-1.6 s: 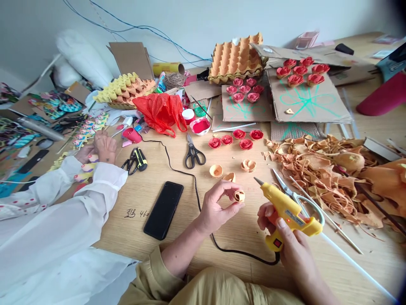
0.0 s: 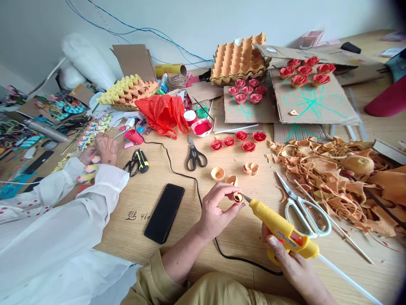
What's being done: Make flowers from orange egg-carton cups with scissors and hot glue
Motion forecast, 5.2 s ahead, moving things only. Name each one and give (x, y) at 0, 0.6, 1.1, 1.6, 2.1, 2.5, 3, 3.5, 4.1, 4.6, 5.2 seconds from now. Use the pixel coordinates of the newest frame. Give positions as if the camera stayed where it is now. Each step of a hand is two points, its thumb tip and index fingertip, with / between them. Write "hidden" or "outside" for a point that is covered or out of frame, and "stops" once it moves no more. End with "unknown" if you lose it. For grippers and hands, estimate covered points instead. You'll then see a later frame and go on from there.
yellow hot glue gun: (282, 230) (282, 232) (281, 232) (276, 231) (292, 209) (288, 206) (285, 207) stops
small rolled orange egg-carton flower bud: (238, 197) (237, 198) (238, 198) (239, 200) (251, 209) (258, 217) (258, 219) (257, 220) stops
left hand: (244, 202)/(241, 192) (244, 202)/(241, 192) (244, 202)/(241, 192) (245, 204)/(243, 195) (257, 217)/(251, 207) (265, 226)/(257, 215) (266, 229)/(261, 217) (266, 231)/(262, 220) stops
right hand: (267, 238)/(263, 238) (265, 236)/(263, 241) (263, 235)/(266, 248) (262, 233)/(267, 244) (271, 215)/(273, 216) (267, 219)/(269, 211) (265, 219)/(266, 212) (265, 219)/(266, 209) (264, 220)/(266, 210) (265, 222)/(264, 204) (265, 224)/(262, 213)

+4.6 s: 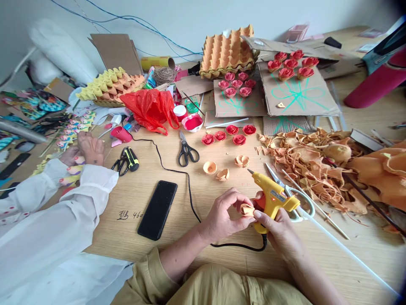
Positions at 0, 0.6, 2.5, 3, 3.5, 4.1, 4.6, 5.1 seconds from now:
yellow hot glue gun: (273, 196) (272, 196) hidden (266, 180) (260, 183) stops
small rolled orange egg-carton flower bud: (247, 211) (247, 212) (229, 193) (230, 195) (234, 197) stops
left hand: (255, 218)/(251, 209) (254, 218)/(251, 211) (233, 195)/(230, 193) (235, 197)/(232, 193) (240, 201)/(238, 194) (242, 201)/(239, 197) stops

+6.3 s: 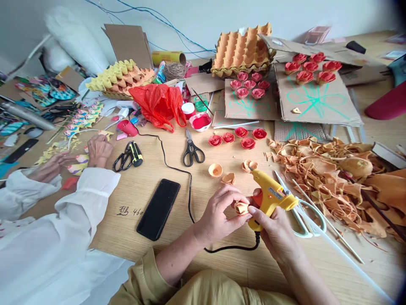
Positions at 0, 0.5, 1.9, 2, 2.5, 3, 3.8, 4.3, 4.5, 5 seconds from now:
yellow hot glue gun: (271, 194) (270, 194) (272, 194) (271, 194) (277, 194) (287, 206) (273, 222) stops
small rolled orange egg-carton flower bud: (242, 208) (242, 208) (243, 207) (241, 208) (247, 208) (232, 191) stops
left hand: (253, 215)/(248, 206) (253, 215)/(249, 207) (254, 215)/(250, 206) (254, 215)/(250, 207) (252, 217)/(256, 202) (234, 197)/(237, 184) (226, 187)/(236, 183) (227, 192)/(237, 183) stops
right hand: (250, 206)/(254, 199) (250, 206)/(254, 198) (250, 206)/(255, 197) (250, 206)/(254, 198) (256, 205)/(258, 194) (270, 211)/(265, 211) (265, 230)/(258, 240) (261, 232)/(261, 240) (258, 236)/(258, 242) (259, 235)/(259, 243)

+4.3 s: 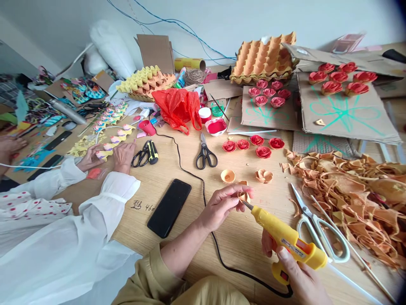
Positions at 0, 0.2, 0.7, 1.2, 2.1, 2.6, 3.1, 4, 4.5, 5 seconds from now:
yellow hot glue gun: (285, 238) (285, 239) (285, 240) (285, 239) (287, 240) (287, 245) (287, 247) (280, 244) (303, 222) (303, 226)
small rolled orange egg-carton flower bud: (244, 197) (243, 197) (243, 198) (244, 198) (244, 197) (245, 198) (246, 199) (240, 193) (262, 214) (266, 221)
left hand: (241, 200)/(251, 192) (241, 202)/(252, 192) (240, 201)/(253, 192) (241, 202)/(252, 191) (244, 202)/(253, 193) (243, 202)/(253, 192) (244, 201)/(253, 193) (238, 197)/(244, 190) (255, 218)/(263, 213) (263, 227)/(269, 222)
right hand: (274, 246)/(272, 255) (270, 251)/(269, 257) (272, 249)/(270, 258) (270, 251)/(270, 257) (268, 251)/(267, 251) (270, 253)/(267, 255) (270, 255)/(269, 259) (264, 248)/(270, 256) (272, 227)/(279, 223) (268, 226)/(277, 225)

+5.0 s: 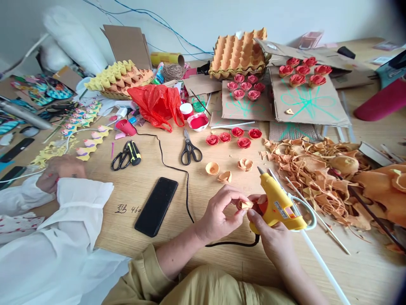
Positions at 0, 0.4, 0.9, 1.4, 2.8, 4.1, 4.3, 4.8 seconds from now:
small rolled orange egg-carton flower bud: (246, 204) (244, 204) (243, 203) (241, 200) (238, 196) (239, 196) (241, 198) (246, 204)
left hand: (244, 210)/(249, 205) (242, 209)/(245, 204) (243, 208)/(243, 202) (239, 203)/(241, 198) (236, 201)/(238, 194) (238, 200)/(240, 196) (238, 201)/(242, 197) (243, 209)/(246, 204)
right hand: (249, 208)/(256, 207) (247, 208)/(251, 204) (250, 207)/(252, 205) (257, 205)/(263, 202) (255, 206)/(262, 205) (256, 206)/(260, 206) (256, 205)/(261, 207) (248, 209)/(252, 204)

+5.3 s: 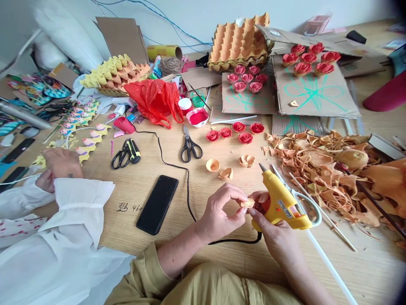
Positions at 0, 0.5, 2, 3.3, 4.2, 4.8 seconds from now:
yellow hot glue gun: (280, 200) (279, 201) (287, 200) (282, 202) (284, 205) (291, 200)
small rolled orange egg-carton flower bud: (247, 203) (247, 204) (240, 195) hidden (240, 196) (240, 196)
left hand: (244, 208)/(248, 205) (244, 208)/(248, 205) (237, 198)/(246, 194) (258, 223)/(258, 225) (241, 205)/(241, 210) (241, 205)/(231, 212)
right hand: (248, 208)/(257, 203) (248, 209)/(256, 205) (257, 204)/(265, 204) (253, 219)/(254, 211) (254, 219)/(263, 210) (267, 208)/(270, 205)

